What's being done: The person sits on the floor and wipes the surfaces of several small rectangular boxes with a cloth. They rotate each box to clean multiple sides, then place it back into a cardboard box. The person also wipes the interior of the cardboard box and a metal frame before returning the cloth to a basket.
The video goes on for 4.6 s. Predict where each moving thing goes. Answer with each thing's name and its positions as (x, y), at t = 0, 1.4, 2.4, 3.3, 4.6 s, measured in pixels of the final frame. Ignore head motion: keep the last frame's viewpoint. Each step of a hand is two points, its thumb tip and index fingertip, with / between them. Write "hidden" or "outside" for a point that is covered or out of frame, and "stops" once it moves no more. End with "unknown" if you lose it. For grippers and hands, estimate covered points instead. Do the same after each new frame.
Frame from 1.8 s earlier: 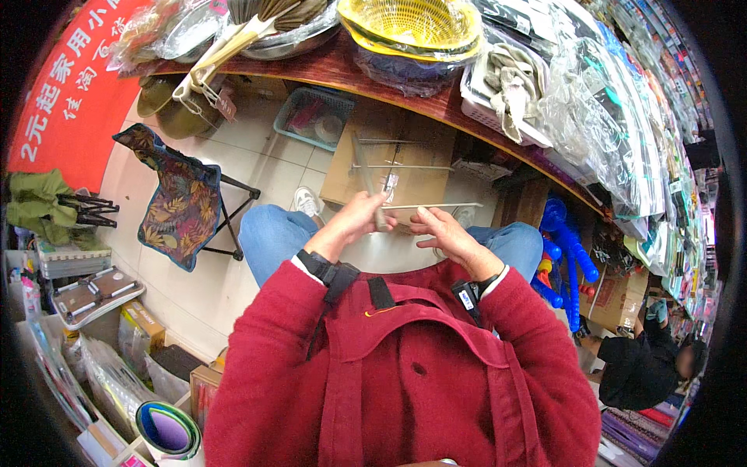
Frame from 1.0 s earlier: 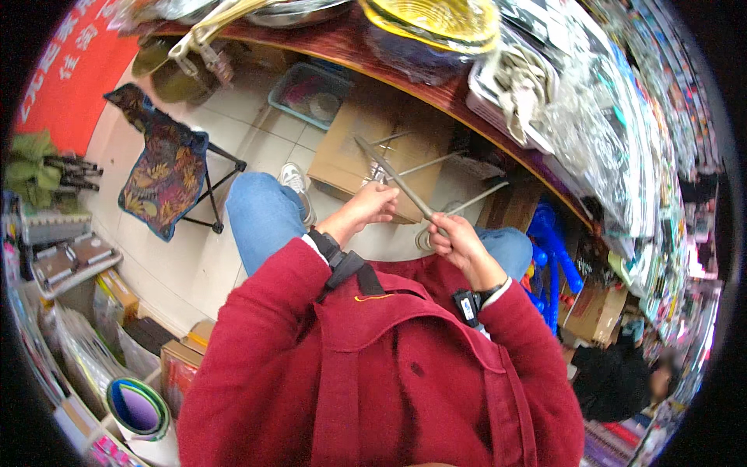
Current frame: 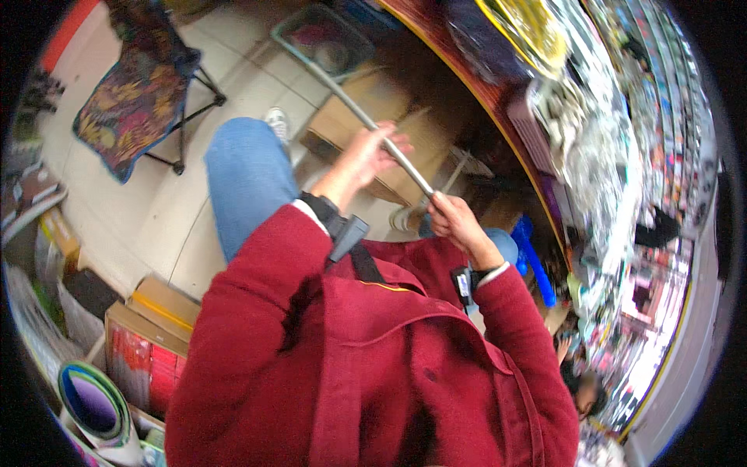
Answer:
gray metal frame with prongs: (376, 131) hidden (429, 135) (508, 182) (454, 141)
left hand: (391, 124)/(394, 125) (419, 159)/(418, 158) (397, 148)/(389, 141) (398, 147)/(394, 142) (416, 144)/(405, 132)
right hand: (436, 195)/(433, 213) (488, 149)/(483, 163) (437, 175)/(439, 191) (509, 203)/(511, 221) (493, 200)/(500, 222)

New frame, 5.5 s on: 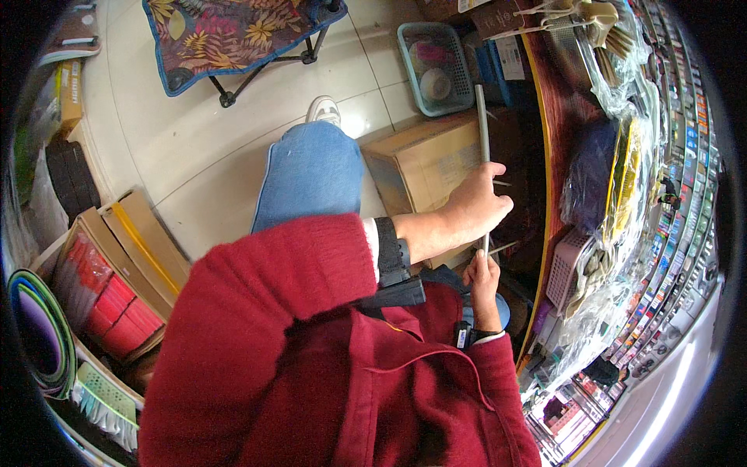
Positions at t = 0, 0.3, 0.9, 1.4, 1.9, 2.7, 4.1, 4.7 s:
gray metal frame with prongs: (486, 163) (497, 178) (502, 256) hidden hidden hidden hidden hidden
left hand: (505, 202)/(497, 170) (497, 198)/(492, 165) (509, 215)/(500, 186) (499, 221)/(492, 201) (490, 225)/(481, 209) (479, 208)/(468, 193) (484, 182)/(481, 161) (475, 179)/(472, 163)
right hand: (481, 250)/(475, 266) (480, 240)/(470, 258) (486, 264)/(472, 275) (503, 243)/(496, 248) (488, 249)/(485, 249) (485, 256)/(493, 255) (487, 114)/(495, 108) (468, 202)/(483, 193)

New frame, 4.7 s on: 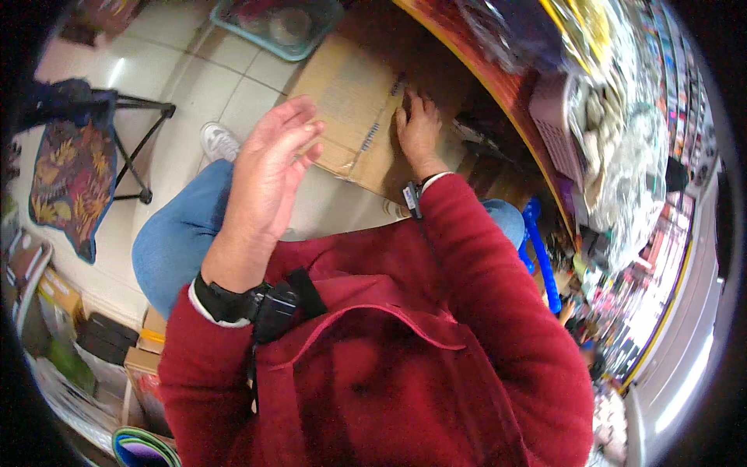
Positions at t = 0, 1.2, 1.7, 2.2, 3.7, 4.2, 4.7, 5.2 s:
brown cardboard box: (371, 107) (374, 105) (371, 104) (382, 100) (328, 90) (328, 90) (328, 90) (393, 97)
left hand: (306, 125)/(309, 100) (297, 139)/(279, 138) (338, 134)/(333, 130) (357, 111)/(330, 108) (325, 128)/(310, 95) (327, 124)/(309, 93) (330, 126)/(306, 93) (348, 135)/(351, 133)
right hand: (401, 111)/(411, 90) (421, 136)/(423, 139) (433, 139)/(451, 130) (447, 137)/(459, 129) (368, 1)/outside outside (327, 10)/outside (423, 136)/(443, 125)

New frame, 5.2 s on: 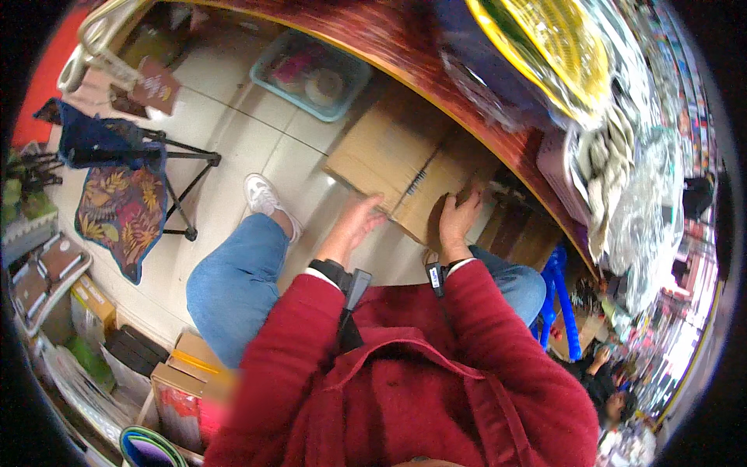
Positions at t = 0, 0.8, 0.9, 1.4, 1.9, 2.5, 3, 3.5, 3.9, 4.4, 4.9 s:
brown cardboard box: (414, 161) (449, 156) (451, 155) (439, 145) (430, 138) (418, 135) (424, 131) (442, 142) stops
off-white cloth: (609, 169) (609, 169) (609, 169) (609, 169) (609, 169) (609, 169) (609, 169) (609, 169) (598, 145) (496, 261) (443, 275)
left hand: (378, 195)/(382, 192) (421, 149)/(425, 143) (427, 147)/(430, 138) (427, 136)/(427, 124) (421, 173)/(409, 156) (404, 175)/(402, 158) (403, 165)/(406, 150) (400, 166)/(401, 152) (382, 195)/(387, 181) (492, 238)/(497, 207) (455, 240)/(465, 240)
right hand: (449, 193)/(468, 181) (495, 212)/(502, 203) (494, 219)/(497, 209) (499, 199)/(500, 197) (474, 161)/(469, 164) (452, 128)/(454, 130) (440, 154)/(443, 150) (608, 170)/(639, 156) (607, 153)/(617, 133) (503, 309)/(527, 295) (642, 322)/(638, 311)

